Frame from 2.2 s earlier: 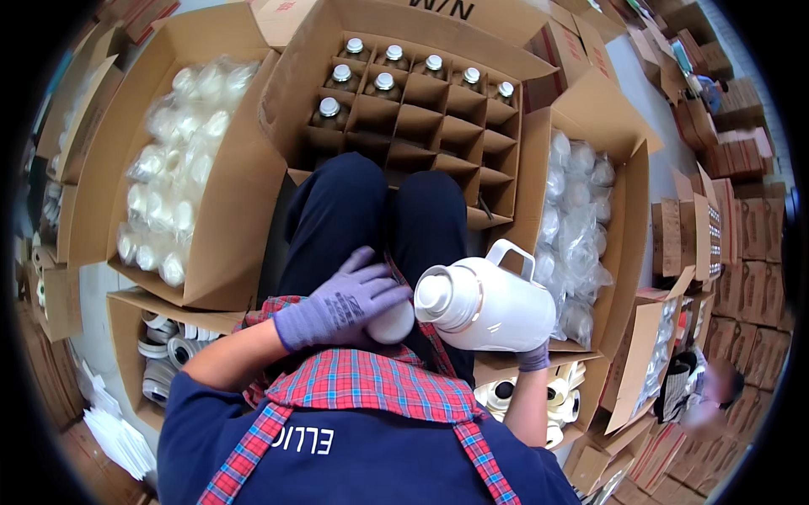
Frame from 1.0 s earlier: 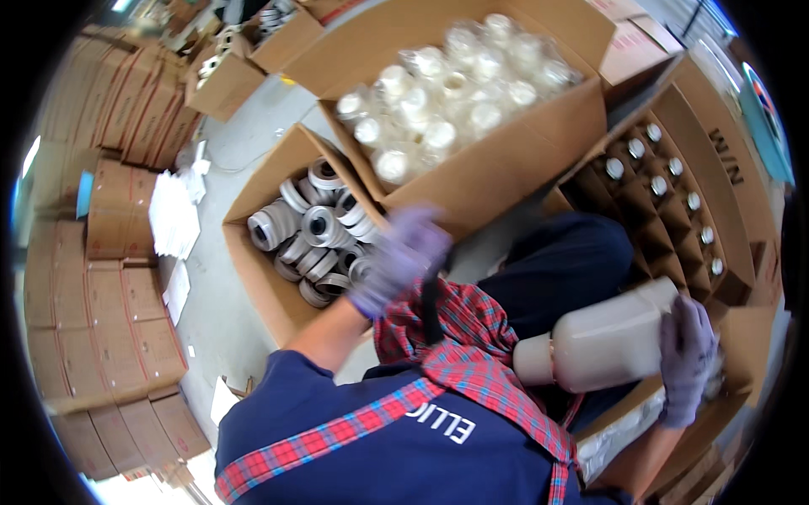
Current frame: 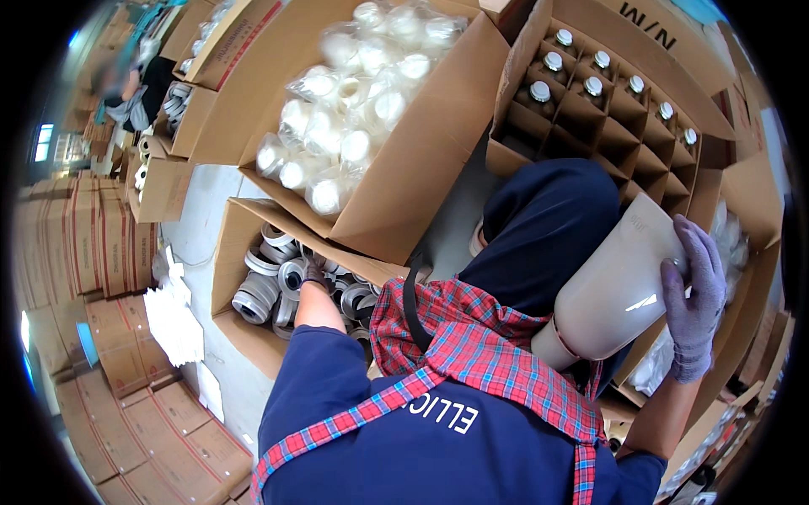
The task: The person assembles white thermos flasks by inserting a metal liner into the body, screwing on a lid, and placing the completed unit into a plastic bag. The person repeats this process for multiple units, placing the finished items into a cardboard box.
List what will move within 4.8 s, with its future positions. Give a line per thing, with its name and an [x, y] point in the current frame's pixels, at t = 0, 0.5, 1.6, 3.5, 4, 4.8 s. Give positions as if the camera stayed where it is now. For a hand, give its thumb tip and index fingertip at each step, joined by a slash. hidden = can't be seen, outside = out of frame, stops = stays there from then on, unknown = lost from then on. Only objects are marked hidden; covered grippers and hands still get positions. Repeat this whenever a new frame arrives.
white thermos flask body: [616, 280] [646, 254] [680, 306] [683, 247] [635, 270] [643, 275]
round white base cap with black center: hidden [314, 233] [669, 132] [634, 205] [628, 218] [642, 229]
left hand: [326, 254]/[323, 257] [296, 250]/[277, 233] [706, 216]/[706, 103] [632, 158]/[626, 160] [632, 152]/[640, 138] [655, 167]/[662, 154]
right hand: [671, 267]/[679, 225] [553, 352]/[566, 311] [701, 196]/[719, 150] [718, 369]/[714, 261] [727, 265]/[700, 221] [707, 265]/[708, 205]

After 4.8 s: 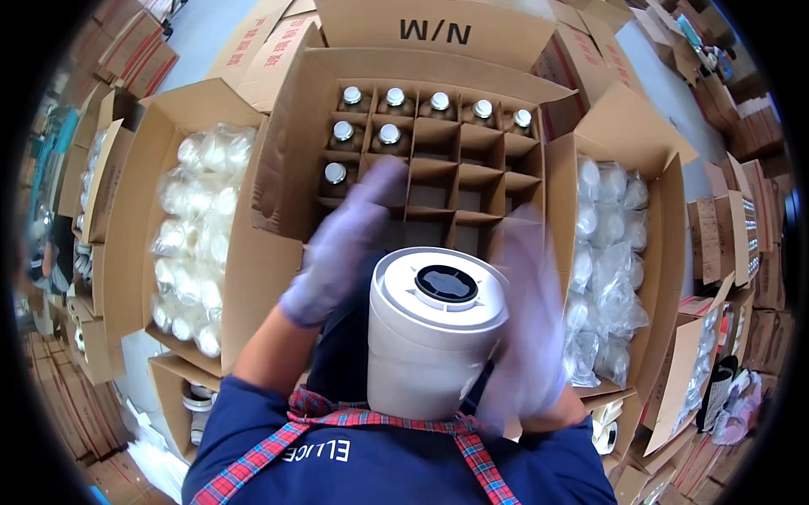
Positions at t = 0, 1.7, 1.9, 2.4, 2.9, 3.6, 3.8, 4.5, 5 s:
white thermos flask body: [427, 357] [393, 397] [392, 398] [404, 406] [433, 398] [392, 410] [395, 413] [357, 298] [378, 335]
white thermos cup lid: hidden hidden hidden hidden hidden hidden hidden [400, 397] [442, 401]
round white base cap with black center: [442, 288] [452, 407] [466, 411] [470, 427] [502, 403] [456, 430] [465, 435] hidden hidden
metal pronged wrench: hidden [516, 458] [491, 474] [467, 479] [517, 413] [461, 486] [478, 435] [505, 314] [511, 270]
left hand: [399, 243]/[424, 206] [447, 361]/[444, 361] [475, 375]/[455, 378] [487, 376]/[468, 374] [410, 449]/[373, 430] [407, 389]/[409, 362] [400, 403]/[418, 379] [323, 360]/[312, 328] [349, 376]/[339, 343]
right hand: [452, 361]/[473, 259] [516, 481]/[492, 488] [494, 498]/[479, 495] outside [527, 400]/[525, 398] [479, 498]/[474, 495] [481, 476]/[473, 475] [571, 246]/[572, 239] [572, 302]/[581, 296]

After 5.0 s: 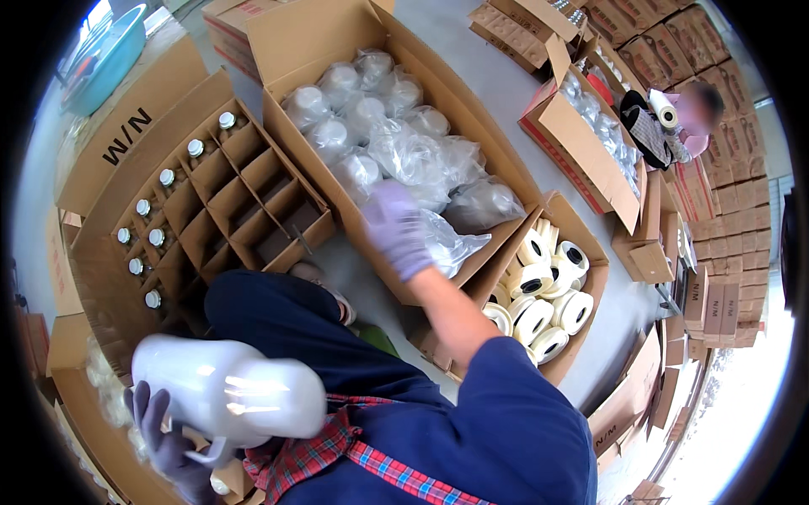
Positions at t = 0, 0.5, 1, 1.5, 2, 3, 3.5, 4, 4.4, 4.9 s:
white thermos flask body: [215, 389] [249, 399] [249, 399] [249, 399] [249, 399] [249, 399] [249, 399] [269, 388] [290, 377] [487, 216]
white thermos cup lid: [297, 399] [179, 347] [179, 347] [179, 347] [179, 347] [179, 347] hidden hidden hidden hidden
clear plastic bag: [445, 242] [413, 182] [81, 341] [81, 359] [108, 328] [146, 343] [245, 364] [236, 377] [293, 354] [503, 212]
left hand: [201, 433]/[176, 417] [196, 435]/[155, 422] [85, 271]/[82, 251] [108, 335]/[90, 323] [113, 330]/[110, 315] [155, 372]/[163, 371] [285, 468]/[276, 467] [301, 465]/[289, 458] [288, 464]/[280, 452] [248, 415]/[248, 405]
right hand: [367, 209]/[373, 196] [357, 208]/[355, 200] [149, 279]/[115, 167] [133, 223]/[148, 219] [155, 258]/[155, 248] [196, 287]/[184, 281] [345, 416]/[338, 406] [304, 430]/[278, 425] [285, 355]/[256, 354] [450, 210]/[452, 211]

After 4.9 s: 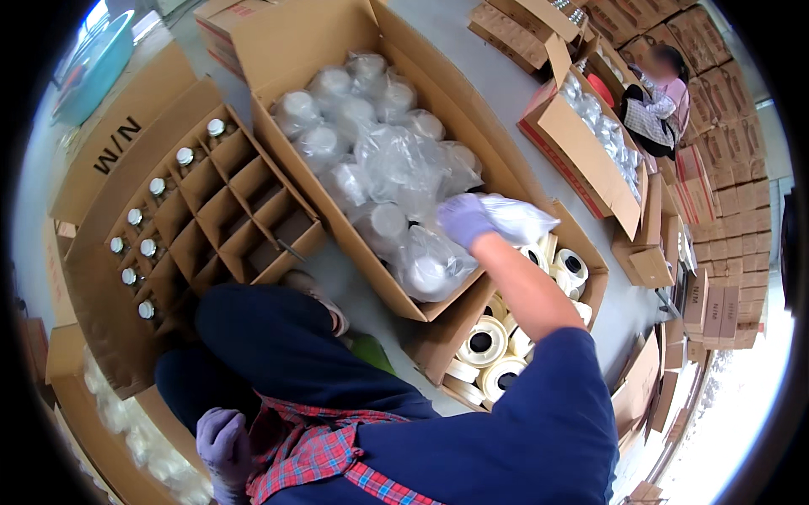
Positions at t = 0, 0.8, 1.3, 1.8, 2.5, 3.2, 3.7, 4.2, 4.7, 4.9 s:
white thermos flask body: [487, 225] [459, 243] hidden hidden hidden hidden hidden hidden hidden hidden
clear plastic bag: [503, 221] [457, 244] hidden hidden hidden hidden hidden hidden hidden hidden
white thermos flask body: [481, 219] [492, 215] [222, 357] [174, 395] [195, 392] [280, 392] [316, 382] [330, 339] [343, 320] [283, 349]
shiny silver thermos liner: [148, 311] [148, 311] [148, 311] [153, 311] [85, 315] hidden hidden hidden hidden hidden
white thermos cup lid: [502, 211] [510, 212] [343, 401] hidden hidden [246, 464] [259, 447] [278, 404] [228, 467] [252, 502]
left hand: [240, 431]/[240, 421] [204, 429]/[199, 414] [210, 448]/[132, 394] [190, 431]/[164, 423] [106, 353]/[99, 307] [276, 470]/[234, 436] [271, 449]/[218, 403] [218, 418]/[221, 403] [262, 462]/[194, 414] [249, 456]/[157, 417]
right hand: [447, 219]/[450, 221] [468, 206]/[475, 191] [317, 322]/[303, 316] [160, 312]/[149, 305] [63, 285]/[43, 219] [305, 327]/[292, 312] [373, 332]/[343, 314] [367, 324]/[350, 303] [373, 321]/[355, 300] [351, 314]/[332, 288]

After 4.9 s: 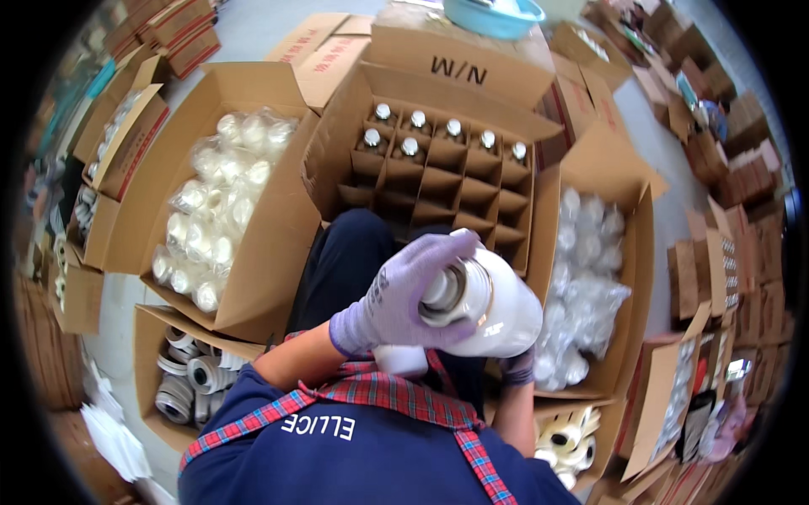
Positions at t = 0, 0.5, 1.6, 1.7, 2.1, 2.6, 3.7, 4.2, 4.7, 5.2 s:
white thermos flask body: [490, 307] [488, 339] [489, 298] [523, 317] [480, 257] [421, 293] [416, 286] stops
white thermos cup lid: [401, 360] hidden hidden [432, 331] [395, 319] [371, 355] hidden hidden hidden hidden
round white base cap with black center: hidden hidden hidden hidden [179, 375] [197, 334] [465, 136] [484, 114] [492, 112] [489, 118]
left hand: [466, 331]/[468, 240] [470, 385]/[509, 320] [418, 296]/[429, 261] [425, 327]/[441, 268] [423, 350]/[417, 326] [206, 336]/[204, 326] [414, 196]/[360, 110] [443, 185]/[424, 101] [458, 168]/[452, 107] [477, 170]/[462, 104]
right hand: [491, 336]/[498, 311] [480, 321]/[492, 293] [527, 337]/[531, 320] [562, 305]/[555, 293] [552, 201]/[539, 206] [453, 259]/[454, 237] [449, 173]/[476, 158] [459, 140]/[459, 119] [461, 137]/[475, 119] [457, 152]/[471, 118]

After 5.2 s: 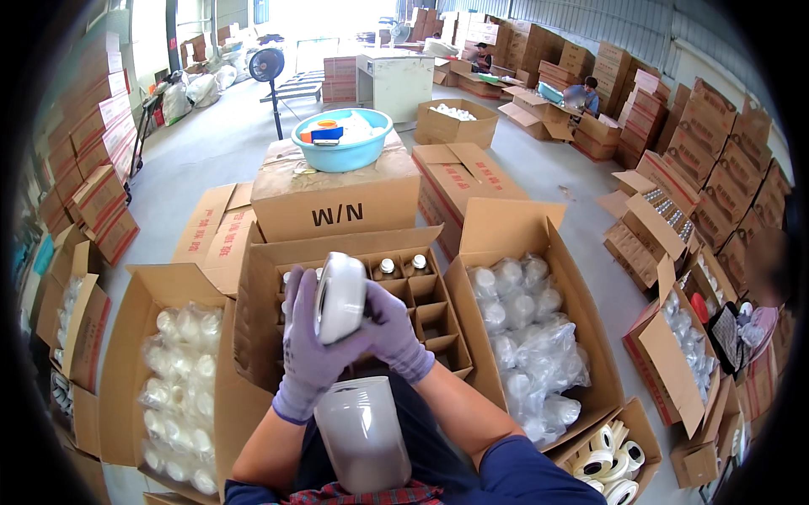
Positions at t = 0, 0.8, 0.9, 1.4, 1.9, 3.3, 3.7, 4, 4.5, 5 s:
metal pronged wrench: hidden hidden [433, 372] [433, 372] [433, 372] [433, 372] [433, 372] [433, 372] [433, 372] [438, 337]
white thermos flask body: [362, 433] [362, 433] [362, 433] [363, 426] [357, 413] [359, 411] [359, 409] [355, 409] [378, 437] [351, 473]
round white base cap with black center: [340, 298] [340, 320] [316, 321] [347, 367] [347, 366] [356, 368] [362, 368] [360, 369] [381, 432] [401, 461]
left hand: [357, 335]/[324, 283] [347, 356]/[324, 298] [323, 368]/[315, 312] [322, 394]/[342, 368] [301, 363]/[312, 346] [326, 368]/[332, 344] [335, 393]/[344, 363] [339, 393]/[357, 374] [339, 385]/[361, 375] [348, 429]/[358, 430]
right hand: [339, 322]/[338, 288] [347, 327]/[342, 326] [374, 316]/[367, 326] [395, 377]/[368, 362] [381, 367]/[371, 347] [379, 367]/[357, 343] [379, 369]/[361, 345] [379, 362]/[362, 346] [423, 360]/[414, 339] [451, 348]/[454, 349]

